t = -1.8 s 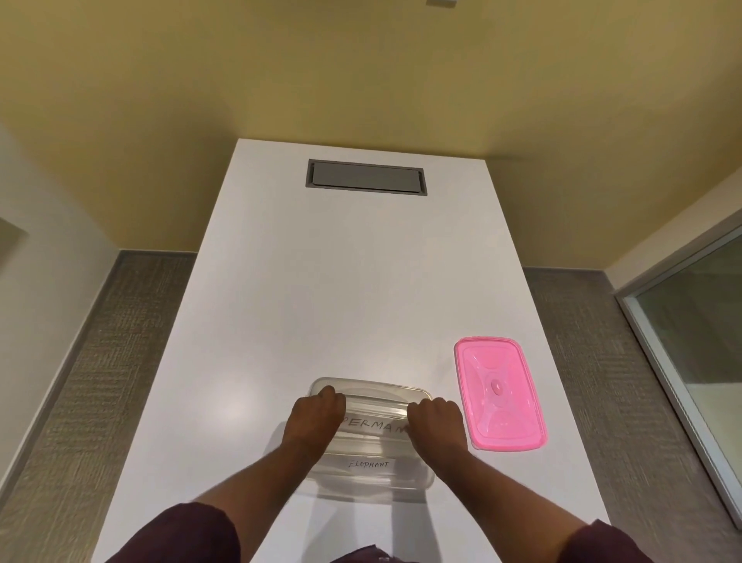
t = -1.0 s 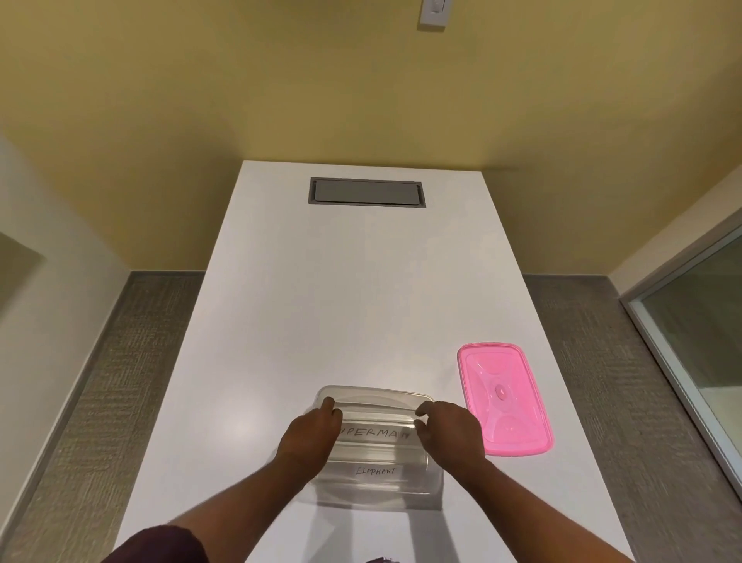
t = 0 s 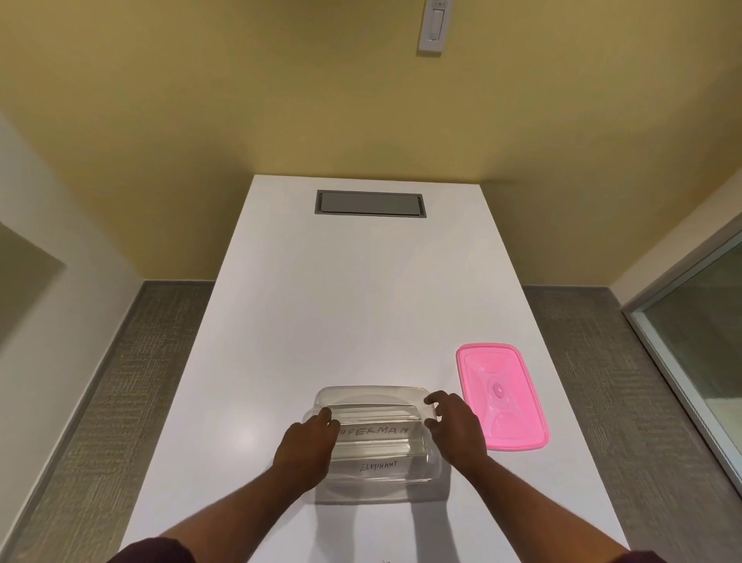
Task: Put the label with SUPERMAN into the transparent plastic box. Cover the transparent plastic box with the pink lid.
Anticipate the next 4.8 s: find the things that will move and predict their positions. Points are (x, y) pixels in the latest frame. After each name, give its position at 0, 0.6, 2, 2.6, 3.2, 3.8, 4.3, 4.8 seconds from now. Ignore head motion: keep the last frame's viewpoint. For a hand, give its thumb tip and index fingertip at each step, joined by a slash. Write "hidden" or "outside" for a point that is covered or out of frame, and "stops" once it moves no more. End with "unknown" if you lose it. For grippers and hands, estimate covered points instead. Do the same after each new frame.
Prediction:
pink plastic lid: (501, 395) (501, 395) (498, 370) (409, 371) (382, 376) (375, 416) (371, 433) (373, 432)
left hand: (319, 443)/(330, 426) (420, 385)/(418, 392) (485, 366)/(456, 366) (374, 348)/(379, 356) (325, 374)/(328, 368) (314, 413)/(314, 430) (311, 433)/(306, 442) (314, 425)/(311, 436)
right hand: (428, 422)/(427, 403) (484, 402)/(488, 394) (534, 383)/(535, 370) (455, 396)/(442, 382) (447, 414)/(455, 380) (441, 419)/(441, 412) (434, 424)/(435, 418) (436, 429)/(437, 426)

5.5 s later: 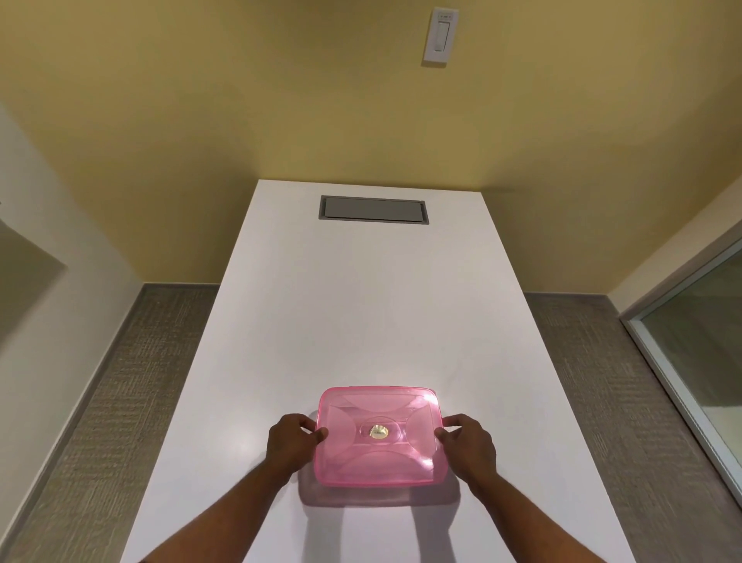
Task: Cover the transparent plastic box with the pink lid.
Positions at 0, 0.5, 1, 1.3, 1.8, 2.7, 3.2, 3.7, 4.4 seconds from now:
left hand: (328, 431)/(317, 436) (327, 432)/(315, 438) (327, 490)/(310, 466) (326, 492)/(309, 470) (330, 412)/(315, 418) (319, 392)/(321, 408) (321, 389)/(321, 409) (341, 381)/(323, 405) (351, 389)/(338, 385)
right hand: (438, 432)/(441, 426) (436, 431)/(443, 435) (432, 475)/(448, 468) (432, 468)/(448, 480) (437, 426)/(444, 437) (437, 392)/(437, 415) (436, 390)/(435, 418) (422, 382)/(435, 402) (421, 381)/(428, 389)

